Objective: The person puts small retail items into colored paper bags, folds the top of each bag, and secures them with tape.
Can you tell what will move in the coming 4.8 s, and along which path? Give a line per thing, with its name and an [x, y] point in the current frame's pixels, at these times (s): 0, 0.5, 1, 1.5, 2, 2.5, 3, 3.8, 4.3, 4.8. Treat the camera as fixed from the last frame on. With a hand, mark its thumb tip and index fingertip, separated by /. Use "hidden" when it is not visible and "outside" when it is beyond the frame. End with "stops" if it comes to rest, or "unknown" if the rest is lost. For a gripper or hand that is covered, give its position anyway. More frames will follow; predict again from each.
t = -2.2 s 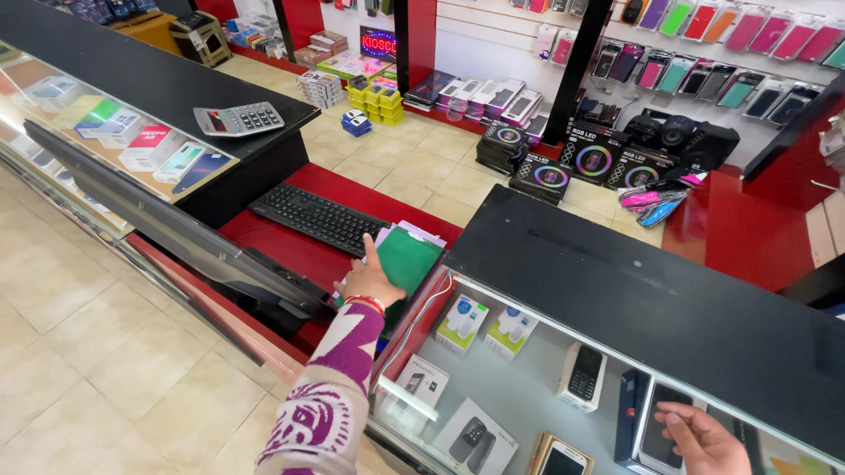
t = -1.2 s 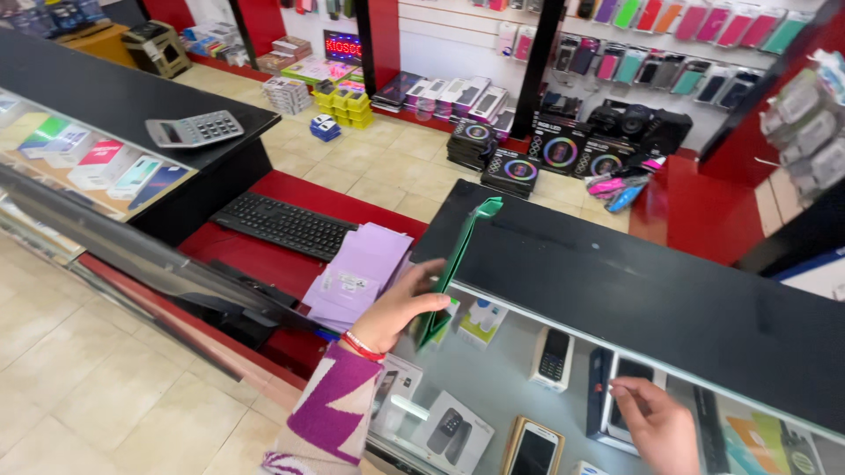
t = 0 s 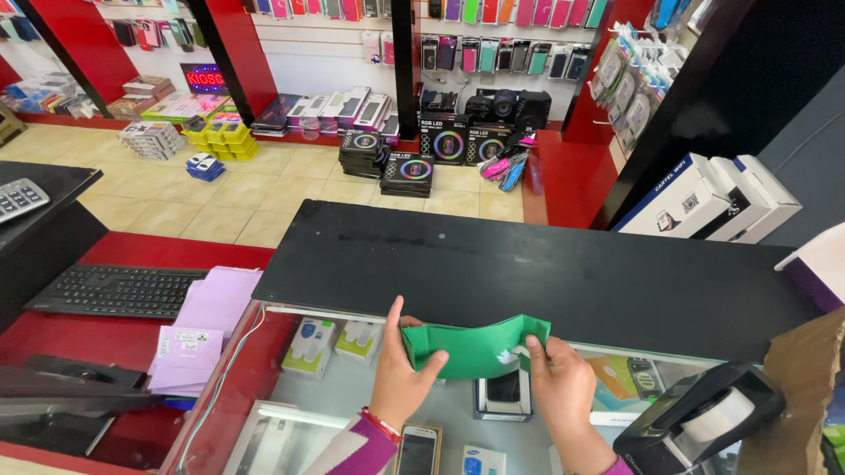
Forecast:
green paper bag: [475, 350] [471, 346] [473, 345] [476, 365] [468, 359] [459, 346] [483, 341] [482, 346] [495, 384] [490, 393]
left hand: [438, 354]/[395, 298] [404, 328]/[398, 301] [405, 327]/[411, 305] [410, 335]/[415, 332] [383, 319]/[389, 328] [368, 314]/[376, 317] [403, 334]/[404, 315] [387, 333]/[384, 346] [393, 343]/[384, 360] [374, 349]/[410, 320]
right hand: [538, 341]/[557, 372] [539, 338]/[549, 351] [548, 339]/[553, 361] [549, 335]/[540, 354] [551, 333]/[541, 343] [529, 363]/[518, 360] [548, 339]/[539, 348] [548, 338]/[543, 350] unknown

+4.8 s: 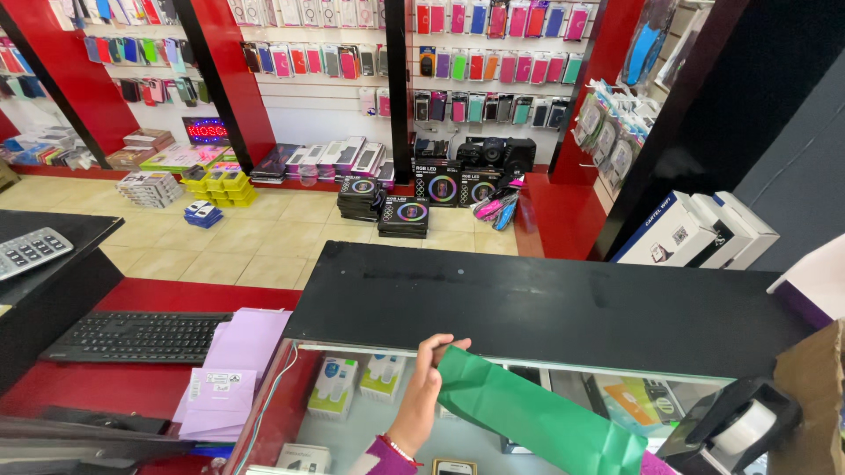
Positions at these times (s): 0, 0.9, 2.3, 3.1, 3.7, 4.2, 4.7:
green paper bag: [535, 416] [523, 380] [579, 392] [579, 396] [583, 396] [600, 400] [568, 424]
small lime-green and white box: hidden outside outside outside outside outside [586, 383]
left hand: [434, 373]/[455, 347] [434, 369]/[439, 353] [548, 380]/[555, 390] [544, 378]/[548, 389] [549, 379]/[552, 389] [566, 386]/[575, 402] [529, 396]/[547, 419]
right hand: [532, 459]/[518, 449] [558, 359]/[540, 328] outside outside outside outside [592, 342]/[586, 335]

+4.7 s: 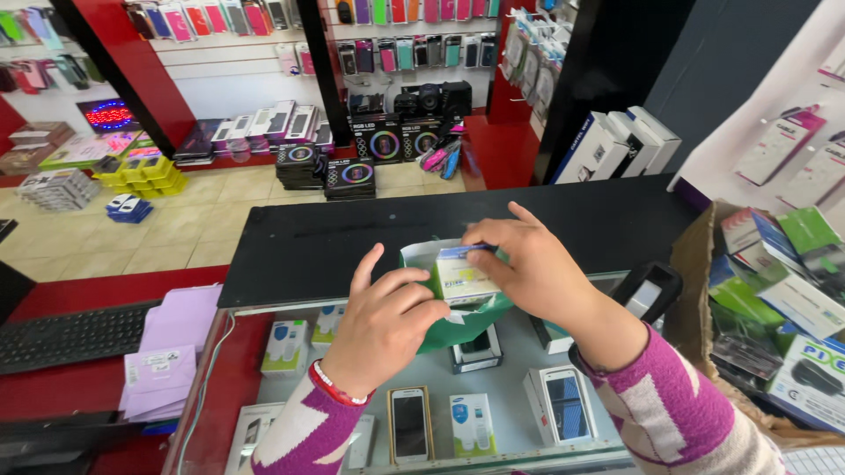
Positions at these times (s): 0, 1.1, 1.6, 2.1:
green paper bag: [462, 317] [405, 300] [419, 303] [432, 297]
left hand: [427, 300]/[443, 316] [402, 364]/[357, 305] [377, 352]/[347, 318] [377, 361]/[373, 325]
right hand: [479, 243]/[474, 238] [377, 301]/[385, 280] [468, 276]/[478, 275] [464, 278]/[463, 291]

